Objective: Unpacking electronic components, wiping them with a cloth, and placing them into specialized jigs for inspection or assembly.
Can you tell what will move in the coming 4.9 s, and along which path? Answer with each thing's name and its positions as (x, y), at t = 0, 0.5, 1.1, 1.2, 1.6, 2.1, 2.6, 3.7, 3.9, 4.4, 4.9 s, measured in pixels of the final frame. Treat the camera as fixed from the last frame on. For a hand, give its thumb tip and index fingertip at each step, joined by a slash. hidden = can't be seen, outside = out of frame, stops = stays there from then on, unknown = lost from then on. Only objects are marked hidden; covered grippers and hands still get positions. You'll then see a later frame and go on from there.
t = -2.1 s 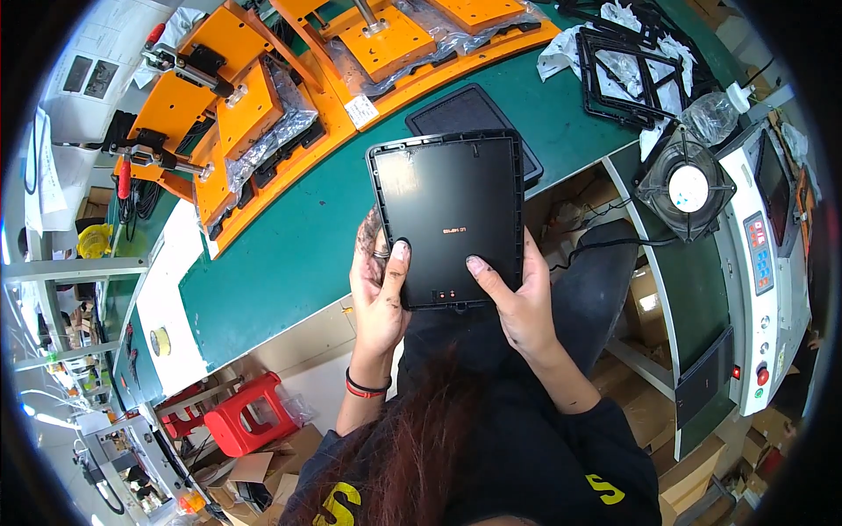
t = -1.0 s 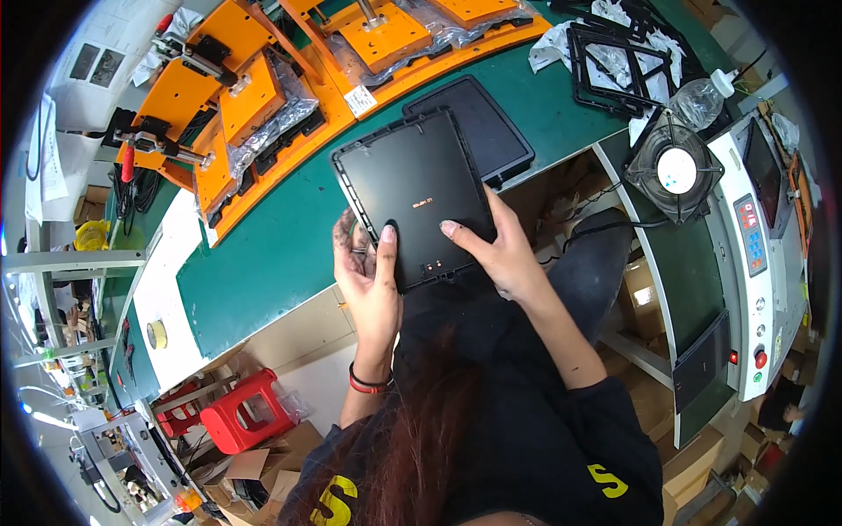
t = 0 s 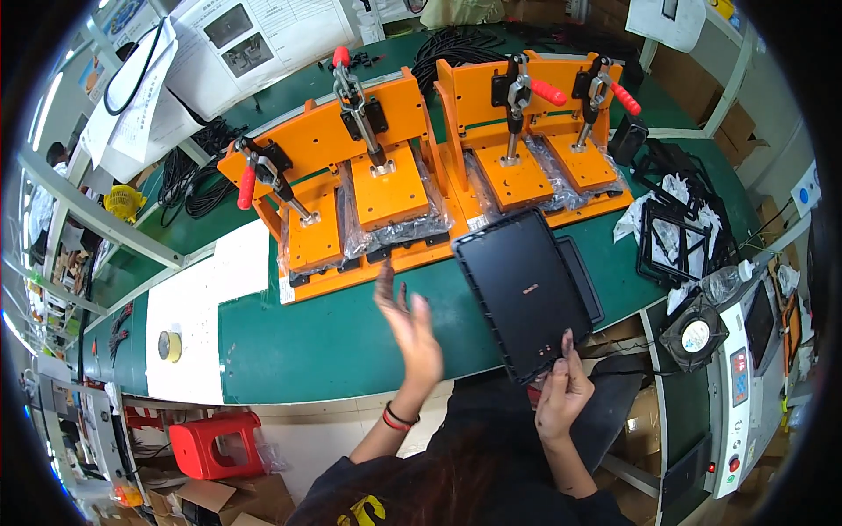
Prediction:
black tablet back shell: (524, 292) (493, 319) (536, 314) (529, 309) (497, 297) (500, 296) (472, 262) (409, 231) (407, 235) (404, 233) (397, 230)
black tablet back shell: hidden hidden (430, 258) (432, 291) (422, 308) stops
clear plastic bag: (395, 230) (395, 230) (395, 230) (395, 230) (395, 230) (400, 228) (387, 235) (313, 340) (324, 324) (344, 314) (352, 313)
left hand: (407, 298)/(388, 271) (400, 257)/(396, 247) (425, 328)/(425, 314) (431, 366)/(432, 352) (403, 326)/(406, 309) (412, 280)/(403, 243) (359, 250)/(335, 240) (251, 331)/(256, 324) (257, 324)/(264, 318) (274, 312)/(281, 305) (280, 304)/(286, 298)
right hand: (555, 363)/(564, 335) (528, 375)/(532, 350) (560, 377)/(564, 353) (556, 369)/(559, 345) (532, 345)/(532, 322) (535, 345)/(534, 322) (505, 306)/(500, 285) (420, 238)/(420, 225) (419, 243)/(419, 230) (403, 253)/(401, 235) (386, 281)/(387, 268)

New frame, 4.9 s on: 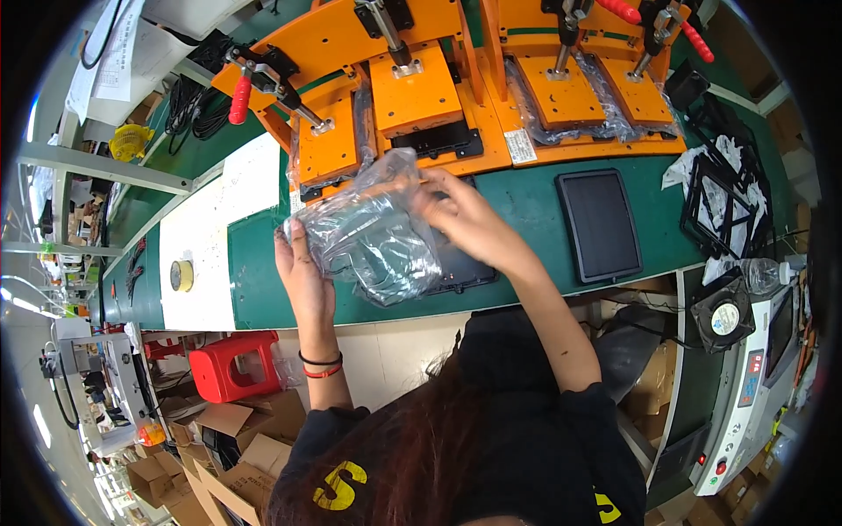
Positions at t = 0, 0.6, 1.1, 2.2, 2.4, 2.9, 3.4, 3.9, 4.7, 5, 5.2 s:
clear plastic bag: (372, 234) (449, 207) (434, 205) (444, 134) (440, 133) (452, 134) (441, 134) (447, 138) (437, 135) (420, 144) (420, 144)
red-handled toggle clamp: outside outside outside outside outside outside outside outside outside outside (386, 21)
left hand: (293, 220)/(301, 212) (399, 257)/(385, 191) (412, 259)/(378, 179) (380, 166)/(365, 89) (378, 165)/(370, 95) (382, 147)/(373, 109) (387, 174)/(375, 127) (389, 175)/(377, 142) (395, 166)/(346, 103) (369, 261)/(331, 242) (344, 293)/(308, 278)
right hand: (415, 195)/(418, 180) (497, 172)/(493, 154) (467, 221)/(462, 177) (460, 126)/(465, 82) (464, 131)/(465, 101) (462, 139)/(457, 99) (450, 158)/(436, 93) (457, 157)/(458, 128) outside outside outside

